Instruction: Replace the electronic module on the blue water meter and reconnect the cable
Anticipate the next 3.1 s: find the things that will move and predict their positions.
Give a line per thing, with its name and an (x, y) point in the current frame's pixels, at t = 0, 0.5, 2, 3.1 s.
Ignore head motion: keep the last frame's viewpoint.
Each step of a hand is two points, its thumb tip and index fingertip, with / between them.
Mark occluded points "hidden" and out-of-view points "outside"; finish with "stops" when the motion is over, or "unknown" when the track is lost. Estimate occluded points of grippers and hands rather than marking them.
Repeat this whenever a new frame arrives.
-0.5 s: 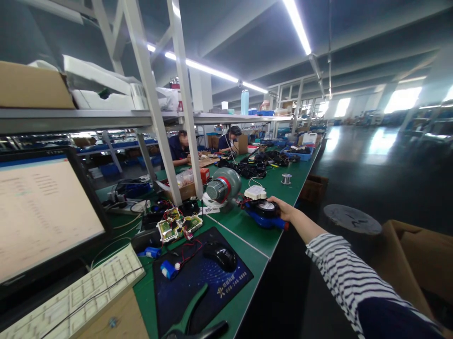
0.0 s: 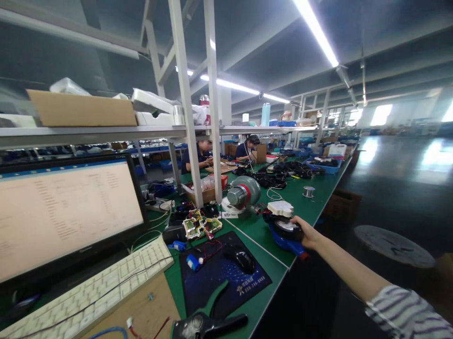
blue water meter: (285, 234) (275, 260) outside outside
blue data cable: (110, 331) outside (1, 279) (33, 263)
white circuit module with wired battery: (280, 208) (268, 223) outside outside
right hand: (286, 222)/(283, 223) (277, 242)/(278, 236) outside outside

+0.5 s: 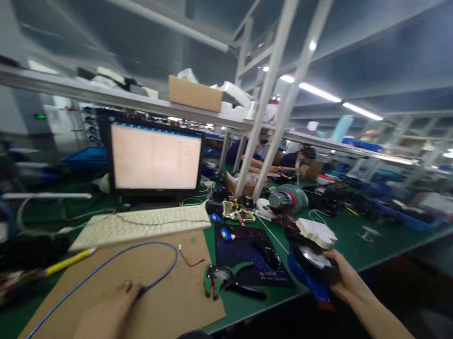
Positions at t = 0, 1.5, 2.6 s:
blue water meter: (311, 266) (140, 307) (143, 297)
blue data cable: (145, 244) (136, 186) (147, 184)
white circuit module with wired battery: (316, 233) (152, 247) (153, 247)
left hand: (120, 303)/(142, 289) (136, 230)/(137, 215) (142, 238)/(143, 219)
right hand: (317, 254)/(320, 250) (178, 282)/(172, 277) (187, 289)/(179, 285)

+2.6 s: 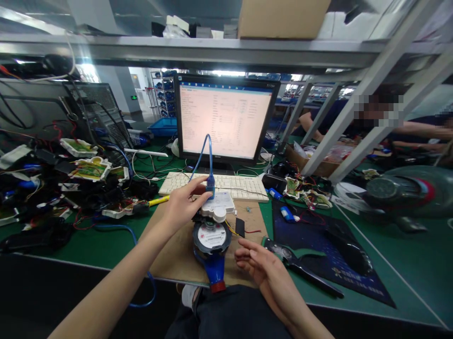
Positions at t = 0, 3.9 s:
blue data cable: (208, 146) (183, 150)
left hand: (208, 194)/(207, 178) (188, 189)/(184, 172)
right hand: (251, 253)/(240, 244) (334, 241)/(339, 223)

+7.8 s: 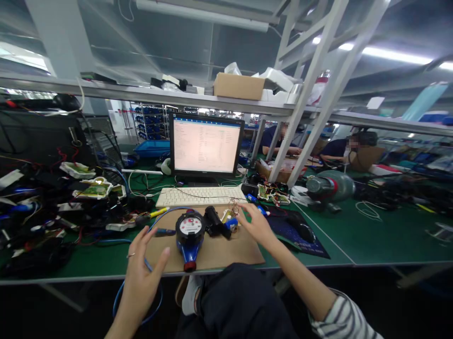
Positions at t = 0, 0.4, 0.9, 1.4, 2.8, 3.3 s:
white circuit module with wired battery: (230, 218) (227, 218) (232, 210) (235, 203) (219, 211) (241, 193)
black plastic battery housing: (214, 220) (209, 220) (207, 227) (206, 201) (199, 195) (186, 193)
left hand: (169, 247)/(159, 228) (212, 231)/(207, 208) (222, 216)/(222, 207) (203, 182)/(212, 188) (199, 179)/(208, 184) (186, 181)/(195, 181)
right hand: (234, 217)/(232, 206) (231, 225)/(225, 223) (245, 177)/(243, 177) (226, 184)/(223, 177) (214, 195)/(211, 194) (219, 167)/(219, 174)

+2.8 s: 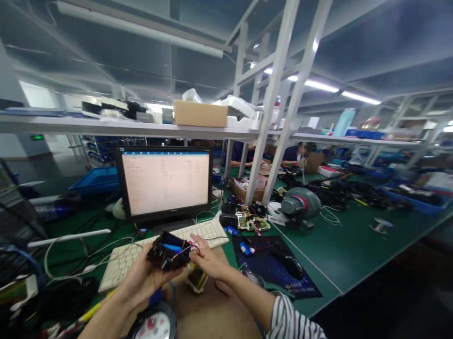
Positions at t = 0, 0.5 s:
white circuit module with wired battery: (197, 277) (223, 269)
black plastic battery housing: (169, 251) (149, 255)
left hand: (164, 243)/(178, 243) (143, 254)/(159, 246)
right hand: (188, 256)/(185, 252) (189, 237)/(189, 241)

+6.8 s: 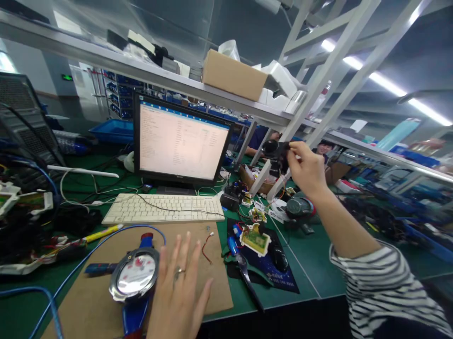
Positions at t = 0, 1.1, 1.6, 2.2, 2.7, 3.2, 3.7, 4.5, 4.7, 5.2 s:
black plastic battery housing: (277, 156) (441, 26) outside (230, 218) (216, 227) (189, 245) (189, 245) (184, 254) (183, 256) (179, 252)
white circuit module with wired battery: (256, 240) (344, 198) (294, 179) (200, 222) (195, 218) (153, 206) (146, 207) (175, 221) (188, 228) (183, 230)
thin black wire: hidden (301, 250) (269, 245) (234, 239) (252, 211) (275, 177) hidden hidden hidden hidden
left hand: (207, 277)/(207, 242) (307, 218)/(289, 196) (298, 170)/(303, 178) (204, 187)/(212, 190) (198, 189)/(209, 192) (147, 170)/(162, 174) (147, 169)/(164, 177) (184, 186)/(192, 182) (195, 210)/(198, 200) (191, 213)/(190, 201)
right hand: (288, 151)/(284, 146) outside outside/(436, 24) (238, 217)/(234, 215) (187, 277)/(178, 259) (274, 187)/(269, 191) (192, 201)/(187, 188) unknown

